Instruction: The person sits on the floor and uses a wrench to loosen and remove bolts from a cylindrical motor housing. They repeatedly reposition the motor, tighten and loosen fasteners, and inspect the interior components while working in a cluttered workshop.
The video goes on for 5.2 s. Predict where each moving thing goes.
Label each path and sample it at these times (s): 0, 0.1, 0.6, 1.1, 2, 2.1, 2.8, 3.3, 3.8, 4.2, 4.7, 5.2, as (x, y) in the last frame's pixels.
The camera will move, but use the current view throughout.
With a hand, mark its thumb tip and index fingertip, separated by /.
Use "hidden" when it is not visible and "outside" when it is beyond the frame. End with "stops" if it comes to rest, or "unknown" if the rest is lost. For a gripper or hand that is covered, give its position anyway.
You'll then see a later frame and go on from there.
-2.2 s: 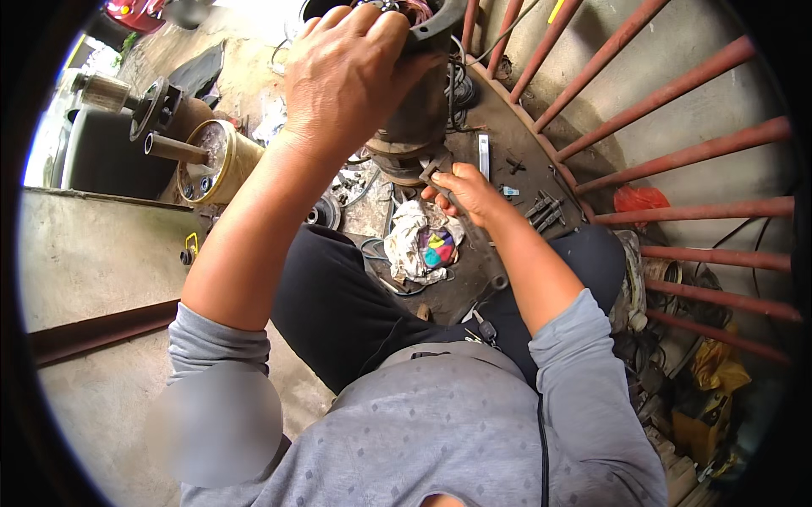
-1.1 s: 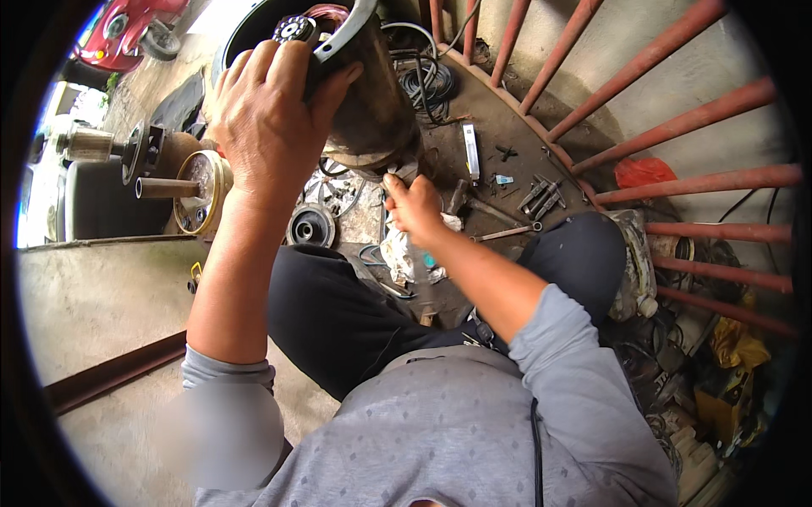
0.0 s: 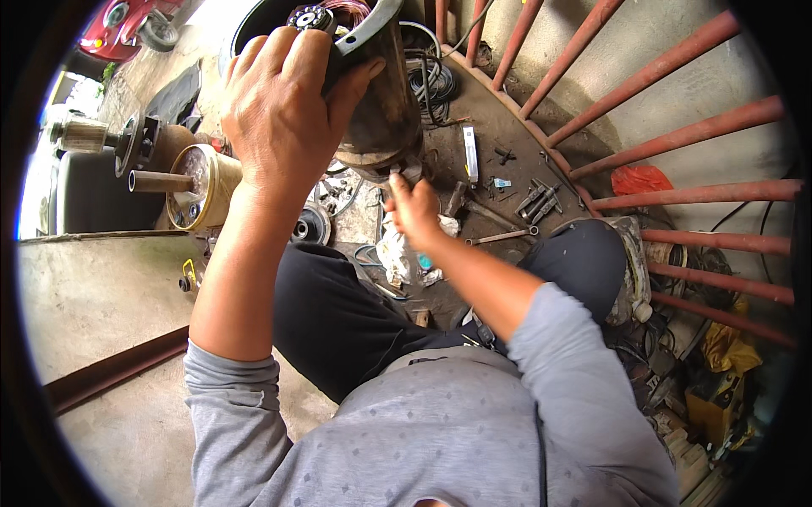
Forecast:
adjustable wrench: (407, 226) (380, 229) (466, 200) (462, 200) (386, 228) (410, 237) (466, 207) (394, 228) (450, 216) (465, 182) (420, 230) (427, 241)
right hand: (390, 171)/(396, 185) (385, 173)/(388, 186) (416, 167)/(425, 180) (419, 170)/(425, 185) (386, 179)/(389, 190) (394, 191)/(399, 201) (420, 177)/(418, 185) (384, 178)/(393, 188) (418, 177)/(423, 186) (416, 167)/(426, 179) (399, 181)/(409, 191) (406, 199)/(415, 212)

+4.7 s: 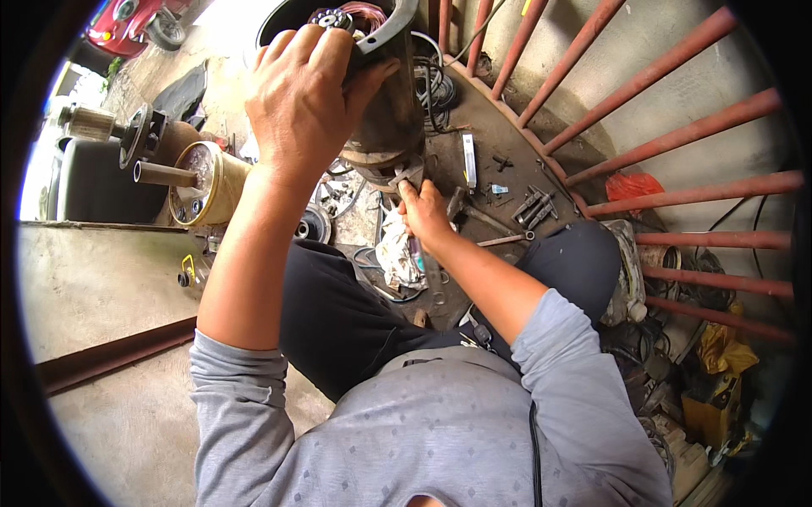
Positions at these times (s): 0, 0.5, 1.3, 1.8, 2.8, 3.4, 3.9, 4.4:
adjustable wrench: (420, 231) (426, 241) (404, 227) (430, 236) (532, 169) (537, 176) (533, 184) (533, 187)
cylindrical motor housing: (378, 86) (378, 87) (379, 86) (362, 81) stops
left hand: (387, 67)/(346, 53) (387, 67)/(348, 50) (386, 66)/(348, 51) (397, 192)/(384, 186) (405, 157)/(418, 162) (412, 153)/(420, 165) (414, 158)/(424, 158) (412, 159)/(424, 154)
right hand: (401, 183)/(411, 193) (407, 200)/(415, 213) (391, 183)/(396, 196) (431, 175)/(430, 189) (516, 127)/(518, 137) (520, 134)/(523, 143) (513, 145)/(513, 147) (513, 146)/(515, 152)

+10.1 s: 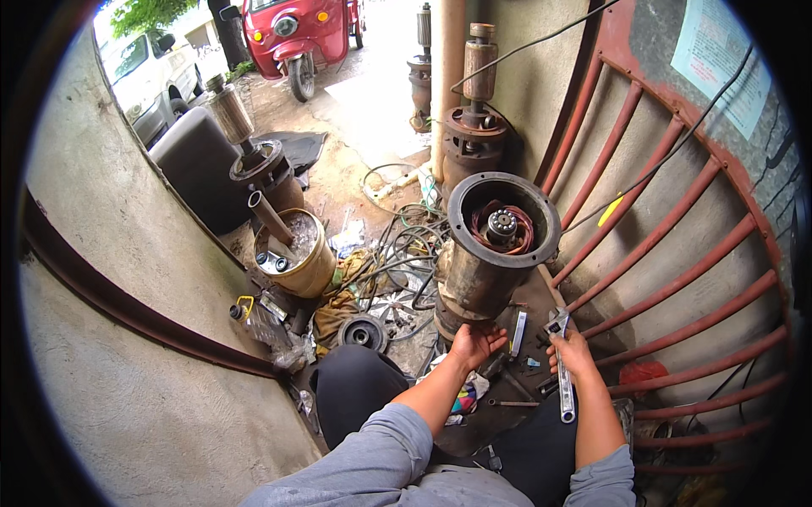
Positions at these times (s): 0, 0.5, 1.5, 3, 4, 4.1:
adjustable wrench: (563, 365) (562, 365) (561, 365) (571, 361) (606, 341) (606, 340)
left hand: (479, 317)/(488, 324) (482, 317)/(493, 323) (478, 317)/(486, 325) (485, 341)/(487, 350) (526, 349)/(522, 345) (527, 348)/(523, 343)
right hand: (553, 336)/(552, 340) (551, 337)/(551, 340) (549, 338)/(548, 341) (572, 324)/(566, 334) (618, 322)/(604, 329) (618, 322)/(604, 329)

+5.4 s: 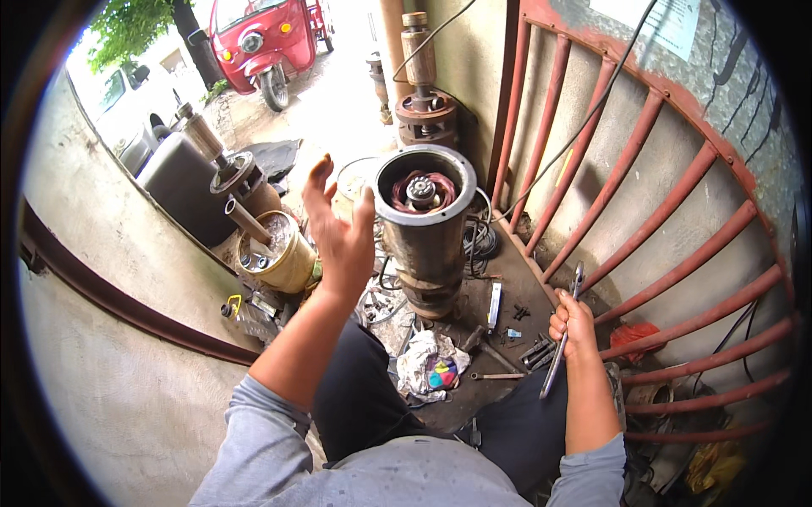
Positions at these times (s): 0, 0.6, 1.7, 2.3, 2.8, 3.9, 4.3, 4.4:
adjustable wrench: (562, 332) (547, 319) (541, 331) (492, 327) (483, 350) (464, 352) (468, 352) (480, 348)
cylindrical motor housing: (426, 234) (429, 232) (441, 224) stops
left hand: (368, 192)/(328, 163) (414, 194)/(401, 183) (412, 145)/(419, 146) (365, 223)/(377, 229) (445, 289)/(450, 282) (452, 295)/(457, 296) (459, 296)/(463, 298) (462, 296)/(465, 298)
right hand: (563, 290)/(557, 295) (544, 279)/(549, 292) (529, 300)/(534, 306) (514, 289)/(499, 298) (474, 307)/(476, 320) (461, 301)/(459, 308) (465, 304)/(460, 313) (468, 302)/(466, 314)

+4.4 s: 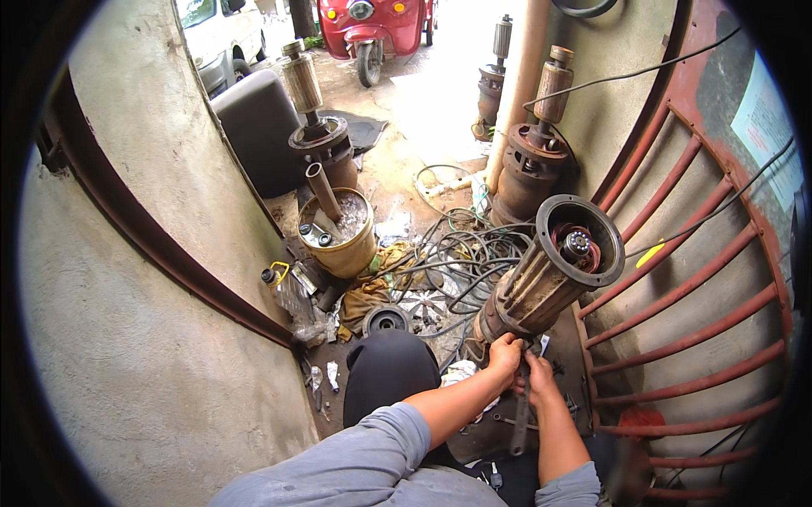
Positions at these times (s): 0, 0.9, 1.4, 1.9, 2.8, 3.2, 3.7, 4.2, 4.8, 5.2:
adjustable wrench: (523, 395) (557, 360) (552, 363) (531, 376) (491, 399) (523, 393) (544, 364) (483, 389) (542, 369) (483, 381)
left hand: (522, 342)/(524, 344) (521, 343)/(522, 340) (520, 345)/(518, 345) (580, 336)/(596, 296) (598, 286)/(600, 264) stops
right hand: (527, 350)/(521, 360) (533, 345)/(532, 352) (527, 349)/(530, 359) (521, 349)/(526, 360) (505, 355)/(501, 367) (521, 352)/(518, 364) (523, 342)/(521, 355) (508, 349)/(501, 356) (522, 344)/(520, 356) (503, 350)/(496, 356)

